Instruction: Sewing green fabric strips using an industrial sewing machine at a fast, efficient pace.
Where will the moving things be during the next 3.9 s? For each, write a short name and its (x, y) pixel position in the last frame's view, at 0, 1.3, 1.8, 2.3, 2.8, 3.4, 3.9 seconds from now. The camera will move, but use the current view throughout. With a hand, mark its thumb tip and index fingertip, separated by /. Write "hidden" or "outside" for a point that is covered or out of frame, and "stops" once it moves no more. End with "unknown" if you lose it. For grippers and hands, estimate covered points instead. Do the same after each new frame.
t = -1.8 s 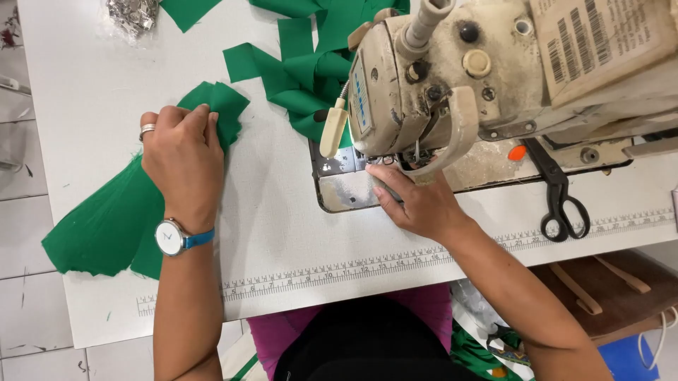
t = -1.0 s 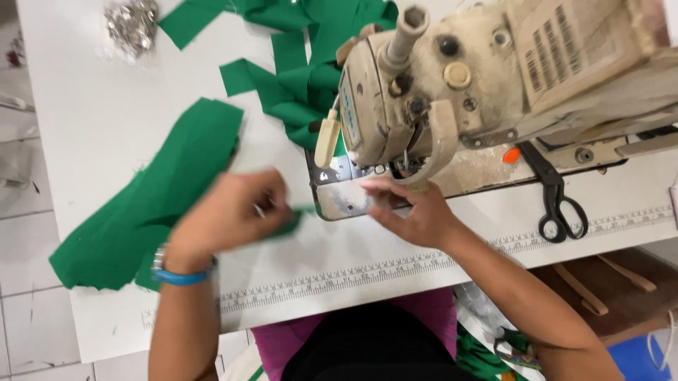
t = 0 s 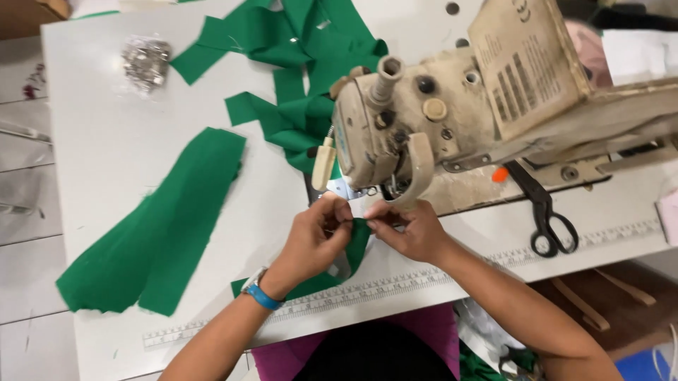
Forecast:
green fabric strip: (326, 279) (289, 274) (315, 272) (317, 274) (345, 265) (349, 257) (340, 264)
left hand: (349, 222)/(350, 216) (380, 257)/(382, 242) unknown

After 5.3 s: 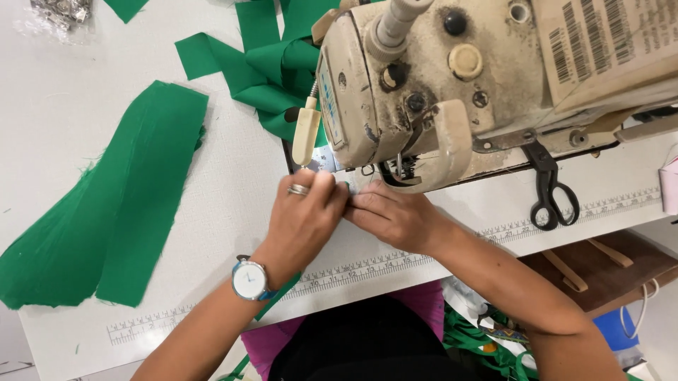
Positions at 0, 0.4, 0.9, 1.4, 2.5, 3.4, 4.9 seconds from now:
green fabric strip: (297, 270) (312, 178) (314, 166) (294, 167) (275, 181) (267, 135) (267, 135)
green fabric strip: (153, 198) (153, 198) (153, 198) (153, 198) (153, 198) (141, 216) (339, 255)
left hand: (341, 195)/(339, 189) (335, 200)/(343, 176) (355, 198)/(338, 163) (360, 204)/(338, 161) (332, 176)/(327, 142) (195, 124)/(176, 118) (345, 204)/(347, 196)
right hand: (349, 214)/(348, 212) (353, 215)/(349, 207) (359, 197)/(340, 180) (358, 199)/(334, 177) (355, 196)/(336, 165) (364, 193)/(355, 167) (368, 199)/(365, 184)

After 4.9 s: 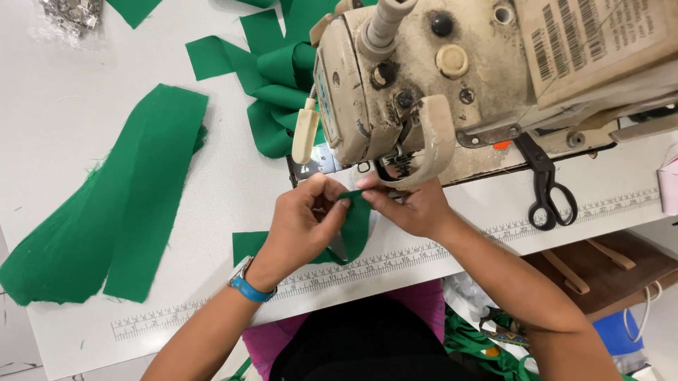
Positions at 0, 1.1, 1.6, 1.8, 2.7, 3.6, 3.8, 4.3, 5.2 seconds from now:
green fabric strip: (339, 252) (319, 254) (317, 254) (317, 250) (298, 246) (274, 207) (269, 208) (271, 200) (272, 184)
left hand: (344, 200)/(346, 193) (345, 196)/(349, 188) (341, 199)/(348, 196) (341, 200)/(347, 196) (339, 201)/(346, 169) (332, 191)/(338, 167) (334, 188)/(337, 161) (329, 194)/(335, 168) (317, 168)/(321, 145)
right hand: (366, 196)/(363, 181) (364, 193)/(359, 184) (364, 206)/(357, 207) (359, 216)/(355, 215) (341, 229)/(338, 228) (354, 201)/(340, 190) (357, 193)/(341, 184) (360, 191)/(337, 182) (359, 188)/(346, 168)

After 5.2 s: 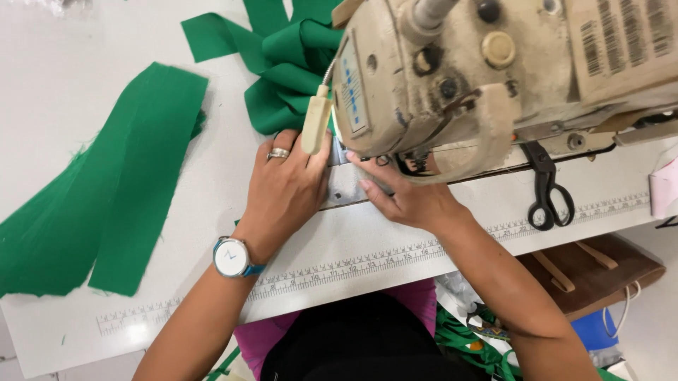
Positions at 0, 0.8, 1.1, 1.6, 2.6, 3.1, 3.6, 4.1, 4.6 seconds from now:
green fabric strip: (149, 180) (149, 180) (116, 200) (128, 194) (332, 252) (326, 255) (327, 251) (332, 253) (329, 248)
tangled chain of sewn green strips: (288, 48) outside (320, 31) stops
left hand: (322, 160)/(327, 135) (266, 50)/(310, 7) (182, 87)/(171, 94) (183, 100)/(173, 84) (349, 187)/(355, 180) (346, 186)/(352, 176) (349, 182)/(355, 179) (343, 184)/(353, 180) (334, 180)/(338, 155)
right hand: (364, 182)/(352, 161) (369, 181)/(362, 159) (369, 180)/(362, 162) (373, 182)/(363, 169) (369, 187)/(364, 180) (370, 192)/(367, 182) (368, 185)/(366, 172) (369, 186)/(361, 191) (367, 194)/(355, 200)

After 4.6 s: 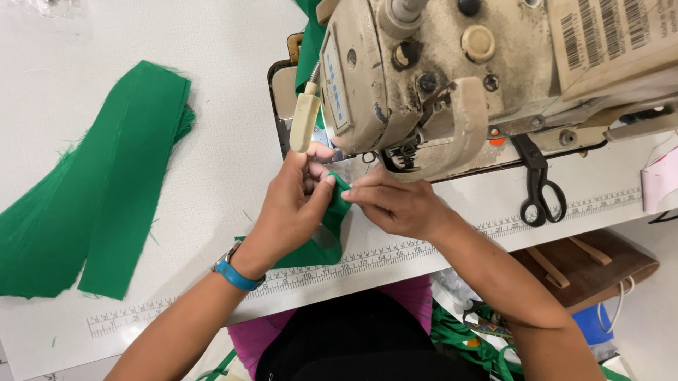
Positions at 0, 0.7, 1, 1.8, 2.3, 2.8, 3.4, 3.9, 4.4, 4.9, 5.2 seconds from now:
green fabric strip: (321, 248) (281, 228) (263, 206) (286, 189) (282, 169) (235, 163) (299, 64) hidden hidden hidden hidden
green fabric strip: (135, 183) (135, 183) (135, 183) (135, 183) (135, 183) (135, 183) (135, 183) (166, 84) (342, 212) (331, 234) (328, 246)
left hand: (326, 179)/(329, 155) (334, 183)/(334, 187) (331, 180)/(337, 158) (324, 186)/(334, 160) (313, 165)/(326, 144) (315, 143)/(313, 131) (239, 111)/(237, 91) (173, 81)/(171, 98) unknown
right hand: (359, 193)/(347, 199) (340, 212)/(339, 213) (351, 195)/(343, 187) (356, 187)/(338, 172) (348, 184)/(334, 159) (354, 190)/(340, 155) (359, 186)/(350, 155) (359, 184)/(366, 175) (367, 209)/(346, 180) (359, 194)/(368, 182) (362, 183)/(365, 178)

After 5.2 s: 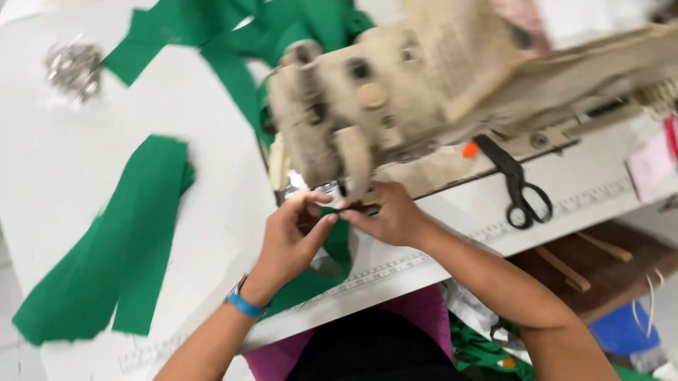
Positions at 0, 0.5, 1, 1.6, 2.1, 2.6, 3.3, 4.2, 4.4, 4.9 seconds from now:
green fabric strip: (320, 275) (309, 285) (307, 285) (307, 286) (293, 295) (283, 310) (241, 257) (231, 229) (223, 225) (207, 229)
left hand: (333, 217)/(326, 207) (316, 222)/(319, 215) (314, 214)/(320, 209) (317, 221)/(324, 216) (307, 221)/(310, 199) (314, 222)/(314, 221) (307, 219)/(313, 196) (302, 212)/(308, 195) (299, 204)/(304, 188) (284, 188)/(286, 173)
right hand: (342, 212)/(345, 208) (341, 224)/(335, 215) (337, 214)/(334, 203) (338, 220)/(328, 218) (332, 232)/(322, 237) (321, 239)/(322, 242) (331, 223)/(314, 218) (328, 218)/(307, 203) (326, 212)/(303, 191) (334, 222)/(311, 201)

